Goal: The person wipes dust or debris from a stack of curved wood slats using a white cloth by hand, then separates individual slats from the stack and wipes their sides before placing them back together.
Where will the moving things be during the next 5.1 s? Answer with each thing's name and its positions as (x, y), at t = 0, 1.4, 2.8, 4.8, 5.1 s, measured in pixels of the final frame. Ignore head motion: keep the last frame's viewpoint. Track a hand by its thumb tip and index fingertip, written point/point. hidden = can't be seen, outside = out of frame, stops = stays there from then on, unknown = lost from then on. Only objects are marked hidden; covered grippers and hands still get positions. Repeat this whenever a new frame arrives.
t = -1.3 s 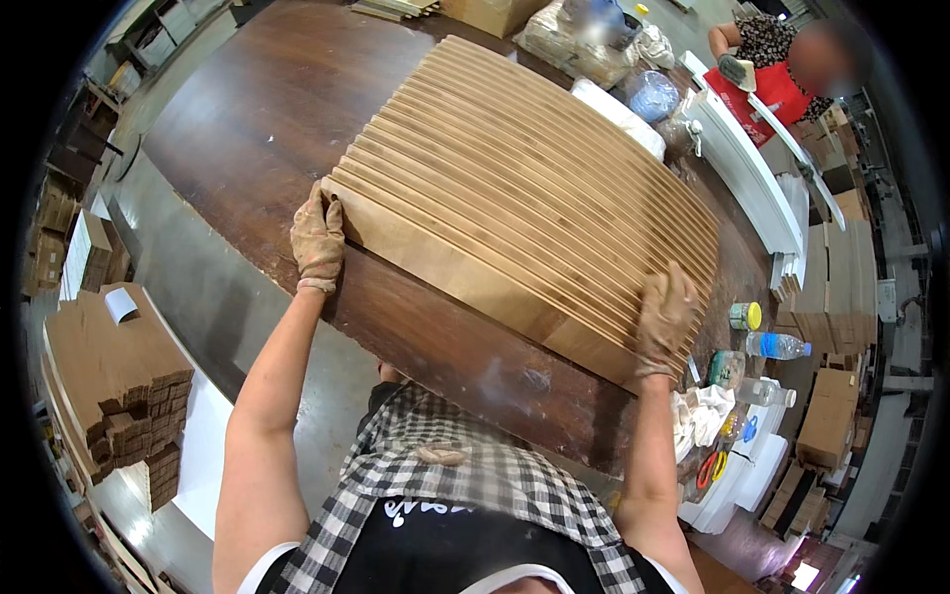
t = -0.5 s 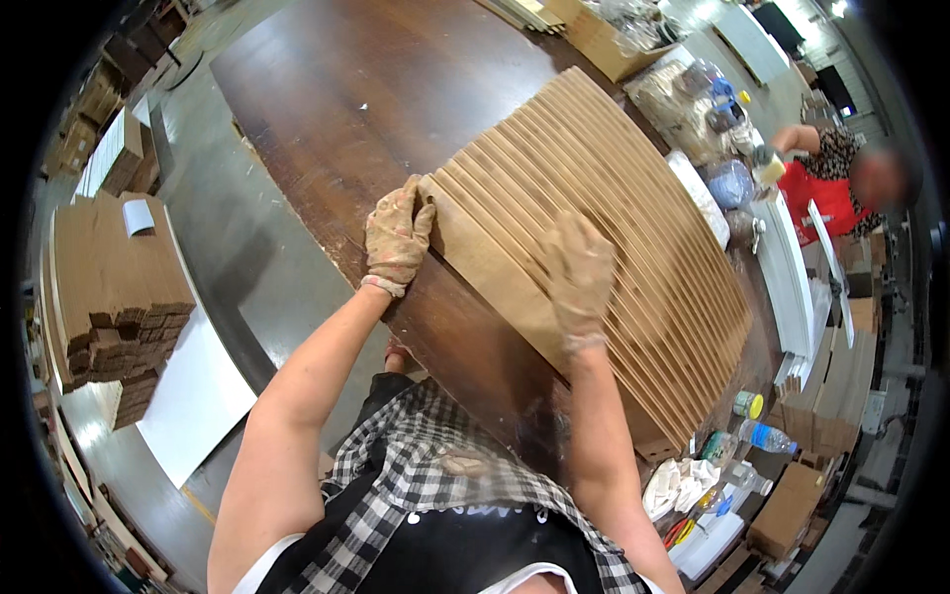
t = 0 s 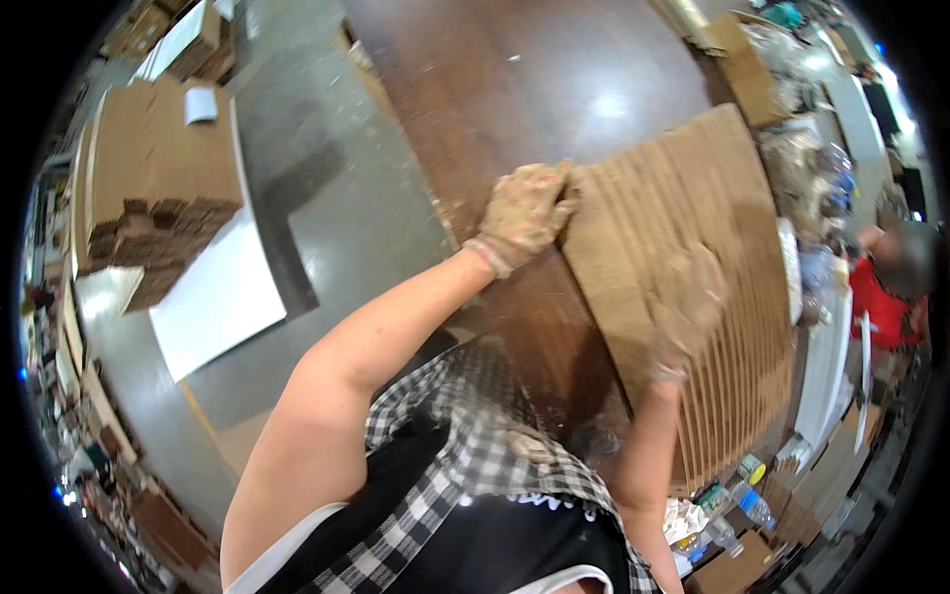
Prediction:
brown sanding pad: (683, 272) (696, 242) (683, 238) (654, 509) (664, 502)
small bundle of wood slats: (612, 319) (612, 319) (612, 319) (607, 381) (618, 370)
left hand: (573, 202)/(566, 164) (420, 278)/(413, 262) (462, 397)/(461, 394) (505, 218)/(509, 150) (519, 214)/(519, 151)
right hand: (667, 272)/(697, 248) (704, 242)/(730, 222) (687, 239)/(720, 216) (662, 519)/(667, 509) (672, 514)/(680, 507)

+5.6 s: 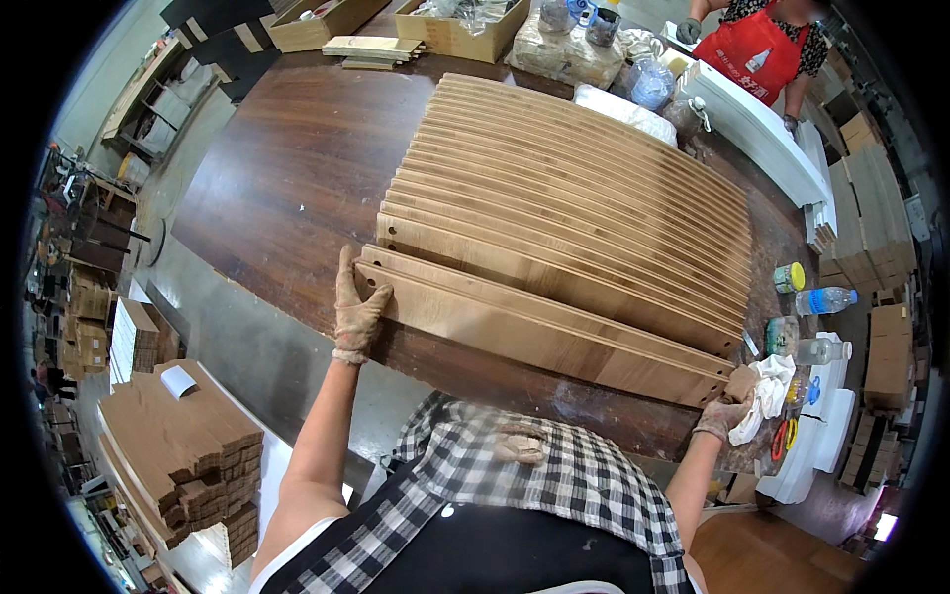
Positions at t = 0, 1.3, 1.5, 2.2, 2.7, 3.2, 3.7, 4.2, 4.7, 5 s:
brown sanding pad: (739, 383) (502, 241) (411, 233) (404, 210) (397, 211) (490, 222) (583, 244) (634, 266) (681, 288) (629, 290)
small bundle of wood slats: (542, 336) (533, 308) stops
left hand: (392, 286)/(349, 247) (416, 279)/(353, 236) (416, 276)/(347, 234) (415, 279)/(352, 239) (411, 279)/(355, 237) (403, 279)/(370, 238) (401, 278)/(368, 237) (394, 271)/(352, 234) (416, 296)/(392, 268) (412, 290)/(389, 262)
right hand: (751, 387)/(748, 372) (492, 255)/(490, 216) (413, 252)/(402, 214) (405, 228)/(391, 192) (403, 223)/(393, 191) (476, 233)/(481, 202) (563, 246)/(575, 222) (611, 266)/(624, 244) (667, 288)/(675, 268) (643, 298)/(651, 280)

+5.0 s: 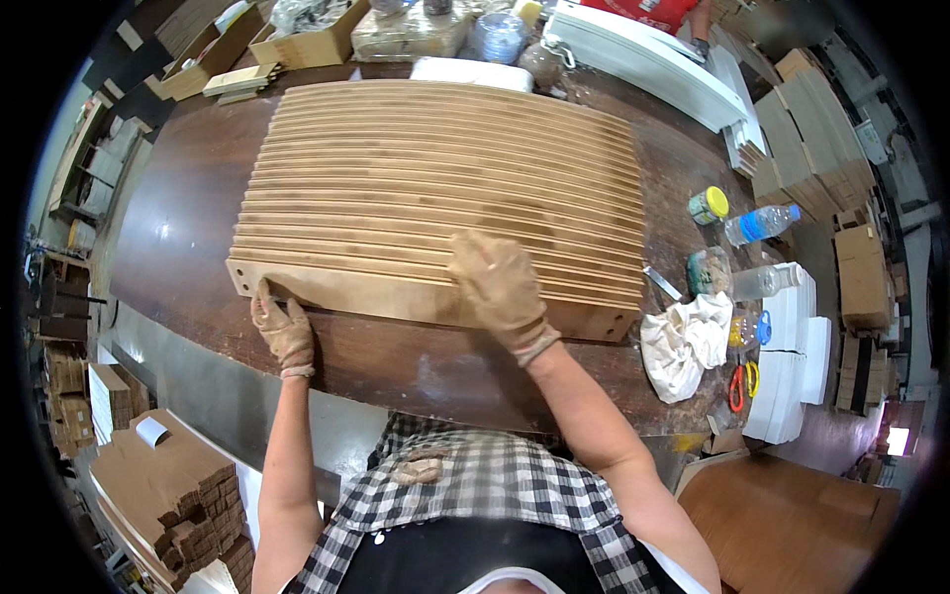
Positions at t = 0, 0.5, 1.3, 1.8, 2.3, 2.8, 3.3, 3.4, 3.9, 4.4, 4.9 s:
brown sanding pad: (472, 255) (539, 258) (441, 277) (480, 273) (550, 274) (367, 262) (566, 270) (559, 274) (551, 257) (324, 244) (335, 253)
left hand: (288, 302)/(259, 280) (283, 298)/(256, 276) (288, 299)/(258, 275) (292, 302)/(261, 280) (297, 303)/(264, 280) (294, 309)/(262, 285) (288, 303)/(257, 279) (286, 303)/(256, 279) (286, 306)/(256, 283) (310, 311)/(270, 285) (318, 311)/(278, 284)
right hand: (490, 261)/(498, 239) (525, 276)/(529, 259) (443, 293)/(429, 276) (481, 278)/(485, 244) (540, 281)/(544, 257) (372, 272)/(363, 253) (560, 278)/(568, 257) (556, 280)/(558, 264) (540, 258)/(551, 232) (326, 248)/(322, 217) (354, 249)/(360, 231)

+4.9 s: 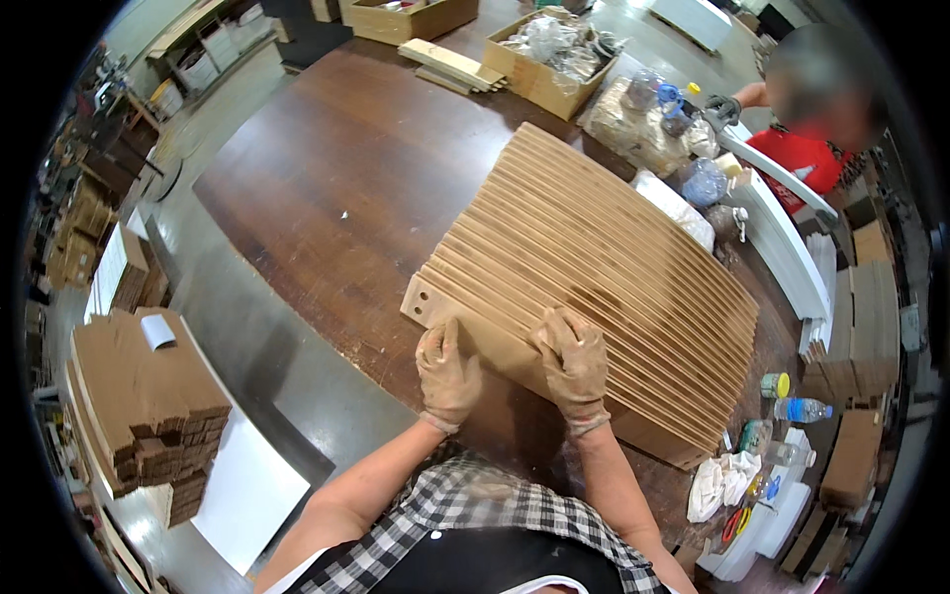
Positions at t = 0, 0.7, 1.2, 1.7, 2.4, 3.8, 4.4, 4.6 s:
white cloth: (723, 483) (723, 483) (723, 483) (723, 483) (760, 486) (492, 239) (665, 257) (518, 163)
brown sanding pad: (549, 336) (707, 398) (787, 451) (770, 431) stops
left hand: (473, 359)/(450, 320) (469, 366)/(453, 327) (488, 377)/(480, 342) (482, 371)/(473, 335) (495, 377)/(485, 342) (434, 328)/(411, 269) (438, 339)/(405, 278) (443, 334)/(413, 273)
right hand: (563, 338)/(571, 323) (697, 395)/(712, 381) (781, 444)/(794, 439) (766, 425)/(767, 427) (755, 494)/(762, 480) (480, 266)/(475, 227) (635, 262)/(649, 232) (490, 180)/(486, 143)

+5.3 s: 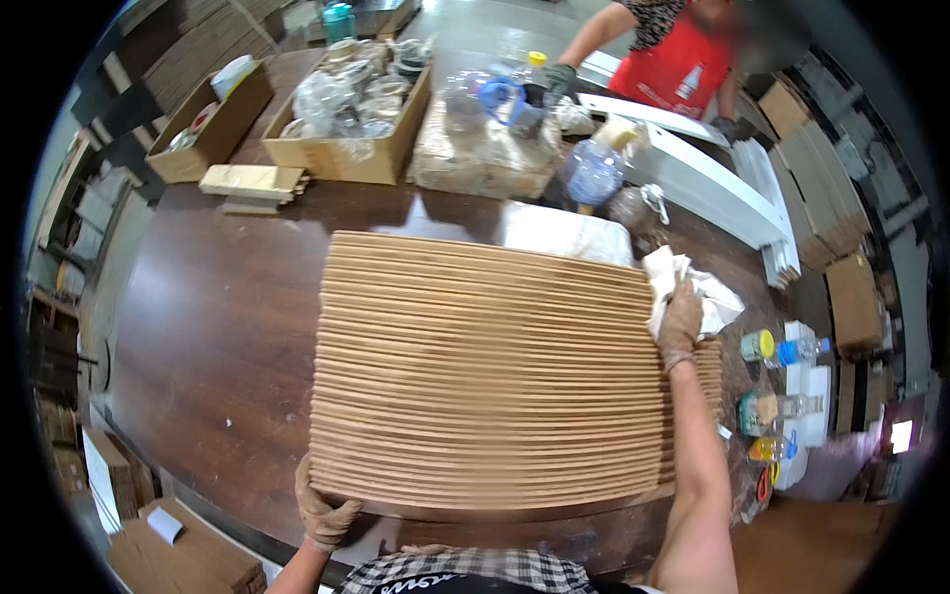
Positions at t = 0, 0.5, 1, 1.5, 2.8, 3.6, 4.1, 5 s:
white cloth: (690, 294) (278, 281) (652, 368) (679, 439) (742, 481) stops
large stack of wood slats: (497, 364) (497, 364) (497, 364) (497, 364) (523, 363) (530, 380) (534, 380) (523, 376)
small bundle of wood slats: (497, 500) (497, 500) (497, 500) (497, 500) (502, 494) (518, 504) (523, 493) (517, 498)
left hand: (365, 496)/(312, 453) (374, 492)/(320, 450) (359, 483)/(306, 437) (331, 456)/(293, 413) (334, 479)/(299, 420) (429, 523)/(409, 487) (455, 524)/(479, 480) (453, 518)/(451, 493)
right hand: (670, 292)/(674, 269) (278, 307)/(258, 276) (652, 384)/(653, 352) (667, 448)/(673, 429) (701, 458)/(711, 424) (712, 461)/(717, 443) (698, 469)/(698, 449) (709, 470)/(696, 454)

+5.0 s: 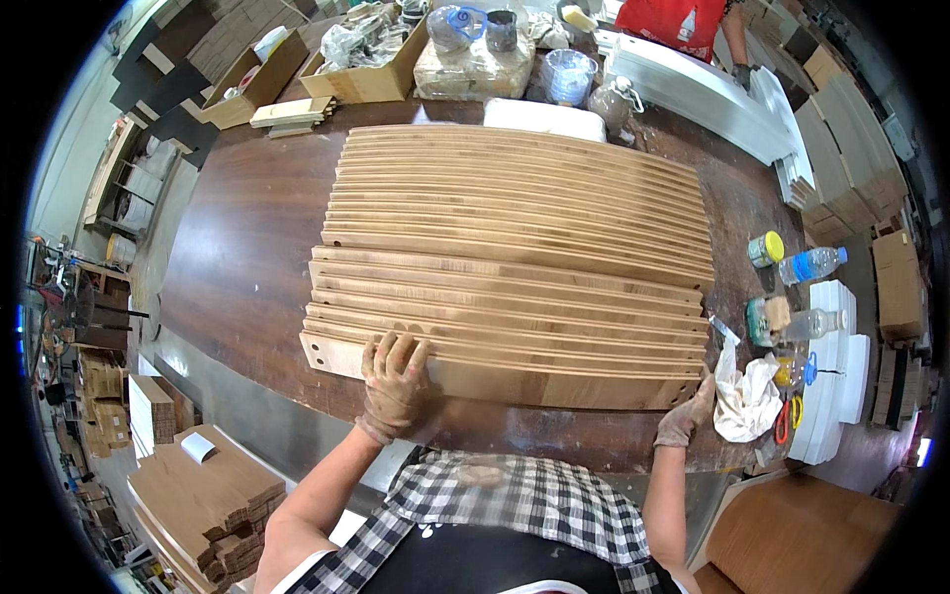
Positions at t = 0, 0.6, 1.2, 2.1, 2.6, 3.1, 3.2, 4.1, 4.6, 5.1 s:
brown sanding pad: (776, 313) (776, 313) (776, 313) (704, 353) (702, 371) (724, 387) (725, 393) (681, 435) (689, 423) (685, 444)
large stack of wood slats: (512, 252) (513, 229) (526, 221) (523, 211) stops
small bundle of wood slats: (505, 380) (503, 321) (522, 313) (512, 312) (510, 316) (508, 353) (508, 370) (535, 383) (530, 382) (521, 385)
left hand: (432, 381)/(424, 341) (441, 311)/(435, 287) (456, 311)/(465, 291) (483, 315)/(495, 291) (487, 321)/(499, 300) (481, 373)/(491, 347) (476, 401)/(484, 370) (485, 406)/(496, 345) (469, 406)/(479, 344) (461, 405)/(469, 343)
right hand: (713, 380)/(700, 362) (716, 334)/(700, 327) (742, 341)/(746, 329) (711, 357)/(722, 333) (704, 379)/(723, 356) (729, 398)/(742, 376) (731, 402)/(742, 384) (685, 430)/(702, 408) (690, 426)/(705, 408) (688, 443)/(702, 425)

